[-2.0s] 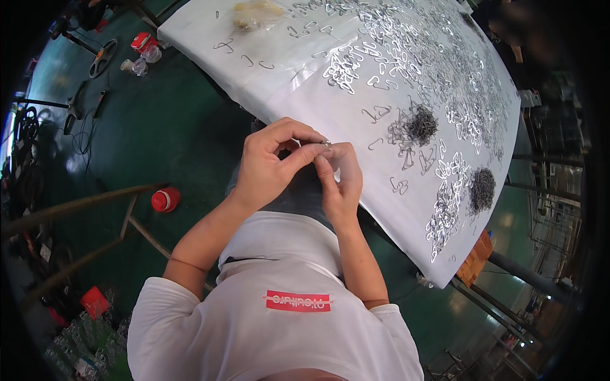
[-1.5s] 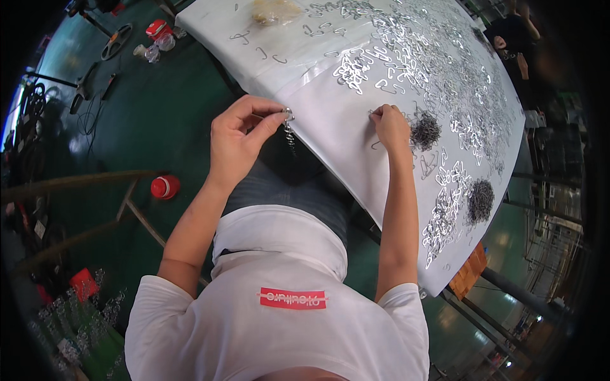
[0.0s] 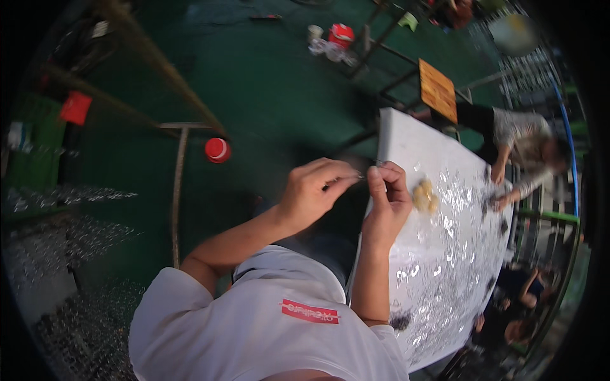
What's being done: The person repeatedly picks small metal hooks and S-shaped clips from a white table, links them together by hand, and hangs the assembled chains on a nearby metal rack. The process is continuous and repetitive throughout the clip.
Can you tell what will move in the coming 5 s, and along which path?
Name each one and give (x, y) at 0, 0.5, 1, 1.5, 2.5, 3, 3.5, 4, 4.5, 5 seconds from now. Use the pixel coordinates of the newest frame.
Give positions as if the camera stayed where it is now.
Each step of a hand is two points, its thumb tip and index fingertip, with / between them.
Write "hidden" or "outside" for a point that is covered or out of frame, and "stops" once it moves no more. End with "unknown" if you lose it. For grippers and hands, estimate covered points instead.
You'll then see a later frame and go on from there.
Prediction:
long chain of metal hooks and clips: (362, 178) (181, 99) (72, 123) (41, 136) (20, 135) (51, 140) (51, 140) (56, 146) (42, 152) (13, 177)
thin dark wire hook: (366, 176) (195, 63) hidden hidden hidden hidden hidden hidden hidden hidden
left hand: (349, 178)/(353, 172) (195, 119)/(187, 102) (119, 169)/(116, 160) (127, 203)/(124, 197) (129, 210)/(127, 207) (160, 211)/(159, 209) (175, 214)/(175, 212) (176, 212)/(177, 210) (161, 187)/(159, 185) (119, 141)/(106, 153)
right hand: (370, 172)/(374, 173) (210, 67)/(214, 62) (33, 84)/(36, 80) unknown

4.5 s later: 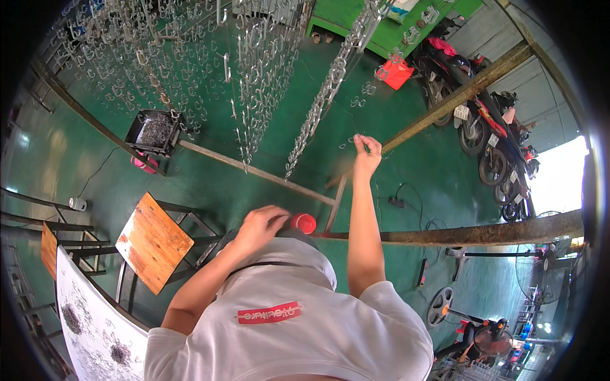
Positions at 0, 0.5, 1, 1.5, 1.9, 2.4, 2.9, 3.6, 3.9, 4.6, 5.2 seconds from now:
long chain of metal hooks and clips: (381, 74) (392, 68) (392, 68) (392, 68) (392, 61) stops
left hand: (284, 219)/(287, 215) (345, 195)/(340, 171) (339, 185)/(339, 177) (338, 183)/(339, 178) (338, 182)/(339, 176) (339, 184)/(340, 178) (339, 185)/(339, 179) (338, 182)/(339, 178) stops
right hand: (355, 137)/(359, 137) (347, 177)/(349, 175) (343, 179)/(345, 175) (355, 109)/(362, 104) (349, 110)/(354, 109) (359, 118)/(363, 117) (360, 118)/(368, 113) (363, 114)/(365, 109) (361, 114)/(362, 111) stops

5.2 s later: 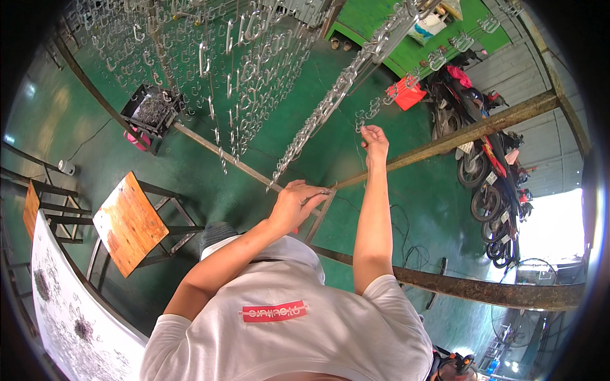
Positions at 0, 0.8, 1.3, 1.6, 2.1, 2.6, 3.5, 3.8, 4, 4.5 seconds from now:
silver S-shaped clip: hidden hidden hidden hidden hidden hidden hidden hidden (124, 351) (100, 357)
left hand: (323, 198)/(325, 193) (323, 197)/(325, 192) (323, 199)/(324, 192) (322, 201)/(324, 196) (296, 266)/(304, 262) (233, 349)/(241, 350) (121, 360)/(122, 371) (120, 352)/(120, 355) (125, 350)/(125, 353) (101, 358)/(102, 357)
right hand: (362, 128)/(367, 127) (361, 125)/(366, 125) (359, 127)/(364, 128) (359, 132)/(363, 129) (316, 212)/(317, 210) (246, 362)/(245, 354) (107, 363)/(107, 365) (84, 348)/(83, 350) (78, 340)/(77, 341) (92, 346)/(91, 348)

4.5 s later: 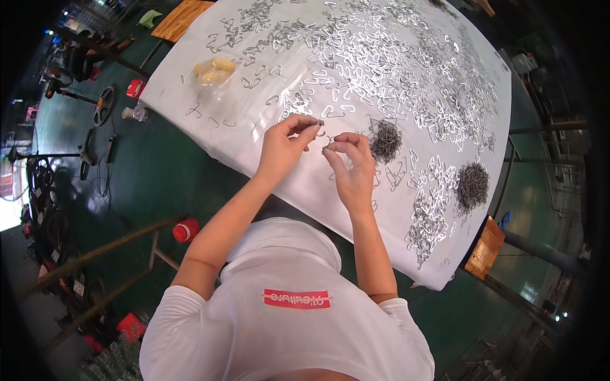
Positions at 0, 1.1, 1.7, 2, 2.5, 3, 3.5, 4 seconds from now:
short chain of metal hooks and clips: (327, 146) (283, 145) (309, 138) (326, 130) (313, 139) (307, 137) (294, 106) (271, 116)
silver S-shaped clip: (320, 128) (285, 139) hidden hidden hidden hidden hidden hidden
silver S-shaped clip: hidden hidden hidden hidden (290, 94) (325, 102) (303, 88) (274, 93)
thin dark wire hook: hidden hidden hidden hidden hidden hidden (349, 135) (351, 117)
left hand: (315, 129)/(318, 126) (279, 145)/(281, 136) (280, 111)/(281, 105) (306, 98)/(300, 92) (285, 97)/(286, 91) (317, 106)/(319, 99) (296, 93)/(296, 87) (268, 100)/(269, 91)
right hand: (327, 153)/(330, 148) (311, 131)/(310, 131) (327, 132)/(330, 129) (338, 130)/(341, 124) (328, 129)/(330, 127) (320, 118)/(323, 117) (352, 139)/(350, 136) (349, 124)/(350, 120)

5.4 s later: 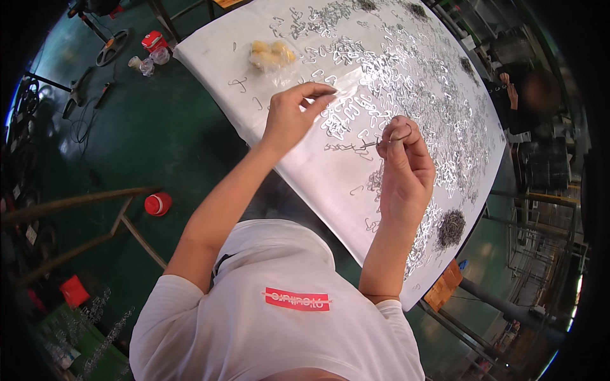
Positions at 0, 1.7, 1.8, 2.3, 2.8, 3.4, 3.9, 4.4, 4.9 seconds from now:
short chain of metal hooks and clips: (360, 147) (278, 204) (278, 205) (282, 196) (280, 199) (284, 203) (286, 206) (290, 210) (293, 210)
silver S-shaped clip: hidden (279, 185) (281, 188) (279, 197) (280, 199) hidden hidden hidden hidden
silver S-shaped clip: hidden hidden hidden hidden hidden hidden hidden (338, 126) (294, 206)
left hand: (328, 100)/(331, 92) (276, 182)/(274, 177) (277, 187)/(274, 182) (275, 200)/(275, 195) (277, 201)/(277, 194) (280, 204)/(281, 198) (326, 136)/(329, 132) (333, 129)/(335, 126) (287, 205)/(290, 199)
right hand: (386, 142)/(390, 139) (281, 206)/(284, 202) (281, 206)/(284, 203) (327, 178)/(329, 173) (348, 166)/(348, 167) (290, 199)/(291, 200) (294, 212)/(296, 211) stops

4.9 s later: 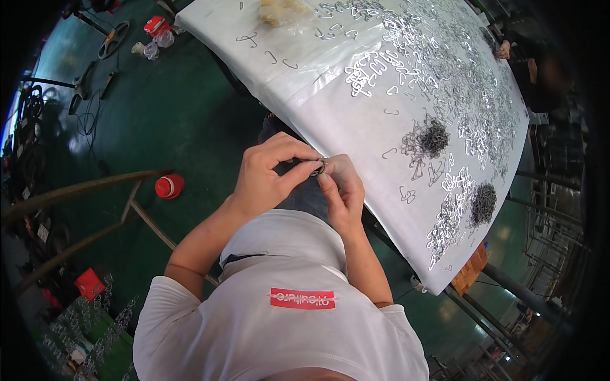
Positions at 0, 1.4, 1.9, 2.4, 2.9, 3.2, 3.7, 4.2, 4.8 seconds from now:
silver S-shaped clip: hidden hidden hidden hidden (357, 81) (348, 117) (329, 159) (316, 166) (313, 180)
left hand: (312, 163)/(316, 154) (312, 168)/(315, 161) (342, 92)/(356, 89) (351, 90)/(351, 85) (350, 84)/(351, 80) (342, 116)/(345, 111) (321, 162)/(325, 156) (308, 171)/(312, 164) (307, 182)/(311, 176)
right hand: (319, 174)/(322, 174) (329, 162)/(329, 163) (331, 173)/(335, 173) (332, 174)/(335, 175) (327, 177)/(330, 179) (328, 175)/(332, 178) (319, 173)/(321, 172) (426, 137)/(437, 127) (416, 136)/(420, 119)

